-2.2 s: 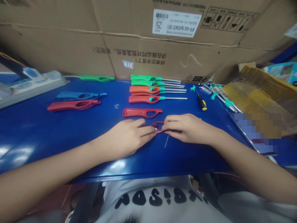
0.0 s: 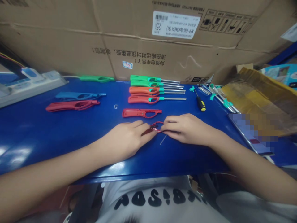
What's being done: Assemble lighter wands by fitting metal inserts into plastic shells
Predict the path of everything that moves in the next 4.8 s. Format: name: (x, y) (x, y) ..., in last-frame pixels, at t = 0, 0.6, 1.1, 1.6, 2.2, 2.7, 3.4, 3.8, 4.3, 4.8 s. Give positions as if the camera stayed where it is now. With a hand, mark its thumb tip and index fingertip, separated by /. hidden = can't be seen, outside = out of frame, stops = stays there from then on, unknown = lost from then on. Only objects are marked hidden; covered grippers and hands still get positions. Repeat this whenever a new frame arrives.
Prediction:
small green plastic trigger: hidden hidden hidden (212, 95) (212, 96) (190, 94) (172, 110) (171, 112) (160, 124) (157, 125)
left hand: (144, 138)/(155, 132) (147, 137)/(156, 130) (142, 135)/(156, 130) (139, 134)/(156, 129) (138, 132)/(155, 128) (147, 133)/(155, 128) (146, 132)/(154, 124) (147, 131)/(152, 122) (147, 132)/(153, 124) (148, 133)/(153, 125)
right hand: (166, 132)/(161, 131) (167, 133)/(164, 133) (201, 99)/(200, 92) (207, 98)/(209, 91) (210, 100)/(208, 95) (188, 98)/(192, 93) (173, 111)/(167, 107) (174, 114)/(176, 111) (166, 126)/(166, 127) (163, 128)/(162, 129)

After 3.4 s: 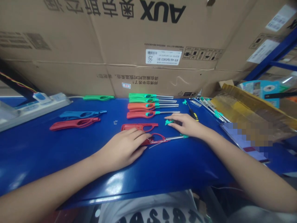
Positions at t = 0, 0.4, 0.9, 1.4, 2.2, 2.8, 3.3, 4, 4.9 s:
small green plastic trigger: (168, 123) (167, 125) (157, 138) (155, 139) (154, 139) (153, 142) (151, 141) (151, 137) (153, 137)
left hand: (145, 146)/(152, 138) (145, 145)/(150, 135) (145, 146)/(150, 138) (147, 147)/(150, 139) (147, 146)/(151, 139) (149, 149)/(153, 139) (149, 143)/(148, 143) (149, 142)/(149, 135) (145, 143)/(151, 142)
right hand: (168, 124)/(163, 120) (170, 127)/(171, 124) (162, 139)/(163, 140) (160, 141)/(160, 142) (161, 141)/(162, 144) (157, 145)/(155, 138) (161, 145)/(158, 138) (164, 137)/(165, 139) (163, 141)/(158, 141)

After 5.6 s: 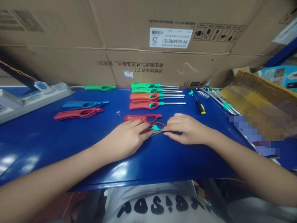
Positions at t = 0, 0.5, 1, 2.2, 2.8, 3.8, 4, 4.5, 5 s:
short metal insert with white tip: hidden hidden hidden (176, 102) (157, 129) (147, 119) (150, 125) (146, 127) (147, 128)
left hand: (147, 137)/(156, 132) (145, 137)/(156, 132) (145, 134)/(158, 130) (147, 134)/(156, 128) (155, 135)/(159, 122) (146, 118)/(150, 128) (152, 126)/(152, 130) (154, 130)/(153, 130) (154, 132)/(155, 131)
right hand: (166, 134)/(162, 133) (182, 105)/(180, 101) (201, 96)/(196, 92) (174, 107)/(176, 106) (159, 132)/(155, 126) (161, 133)/(160, 134) (162, 132)/(159, 131) (162, 132)/(156, 127) (162, 131)/(156, 130)

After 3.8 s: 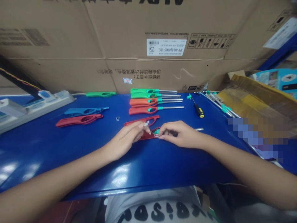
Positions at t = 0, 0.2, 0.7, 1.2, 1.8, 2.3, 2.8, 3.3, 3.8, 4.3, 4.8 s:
short metal insert with white tip: (146, 125) (149, 130) (146, 132) (146, 133) (147, 135) (148, 136) (150, 136) (148, 136) stops
left hand: (145, 123)/(149, 133) (151, 132)/(151, 135) (153, 135)/(152, 135) (154, 137)/(154, 136) (154, 138)/(155, 137) (154, 139)/(155, 137) (155, 138)/(155, 137) (155, 138)/(157, 137) (154, 138)/(157, 136) (154, 137)/(156, 135) (155, 136)/(156, 138)
right hand: (160, 138)/(159, 138) (161, 137)/(159, 136) (161, 137)/(155, 132) (161, 135)/(155, 135) (161, 135)/(156, 137) (160, 135)/(157, 138) (158, 134)/(158, 137) (158, 134)/(159, 136) (159, 133)/(160, 137) (158, 133)/(159, 134) (157, 133)/(159, 134)

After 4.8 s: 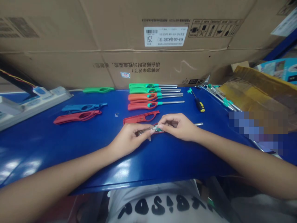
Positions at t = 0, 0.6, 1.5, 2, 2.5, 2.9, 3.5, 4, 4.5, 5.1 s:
red lighter shell half (cover): (141, 118) (141, 118) (141, 118) (141, 118) (141, 118) (141, 118) (141, 118) (141, 118) (154, 118) (157, 120)
left hand: (154, 131)/(156, 134) (154, 133)/(157, 129) (148, 133)/(148, 131) (145, 133)/(149, 132) (146, 133)/(148, 132) (144, 133)/(146, 133) (150, 142)/(160, 133) (151, 141)/(159, 133) (149, 141)/(160, 133) (143, 126)/(151, 118)
right hand: (157, 129)/(158, 129) (157, 126)/(158, 129) (160, 121)/(157, 123) (161, 126)/(154, 125) (162, 141)/(150, 132) (163, 141)/(151, 132) (164, 130)/(162, 132) (165, 124)/(158, 122) (169, 120)/(167, 119) (168, 117)/(168, 116)

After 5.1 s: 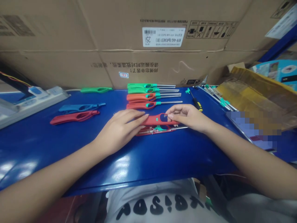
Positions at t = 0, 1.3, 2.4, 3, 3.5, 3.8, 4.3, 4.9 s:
red lighter shell half (base): (152, 131) (151, 132) (150, 132) (149, 136) (148, 131) (146, 126) (147, 125) (145, 130)
red lighter shell half (cover): (155, 120) (151, 129) (150, 128) (149, 133) (148, 129) (146, 124) (147, 122) (145, 127)
metal wand tube with green collar: hidden hidden (200, 122) (196, 123) (201, 123) (171, 120) (173, 118) (182, 122)
small green plastic trigger: (159, 128) (159, 126) (161, 129) hidden hidden hidden hidden (151, 128)
left hand: (142, 126)/(150, 118) (143, 134)/(148, 126) (150, 136)/(149, 126) (150, 140)/(149, 135) (147, 135)/(148, 129) (144, 130)/(142, 127) (144, 129)/(143, 126) (149, 134)/(141, 140)
right hand: (167, 116)/(166, 116) (163, 132)/(158, 124) (163, 126)/(164, 128) (160, 134)/(157, 131) (163, 130)/(160, 128) (168, 126)/(165, 117) (170, 120)/(168, 119) (165, 128)/(163, 128)

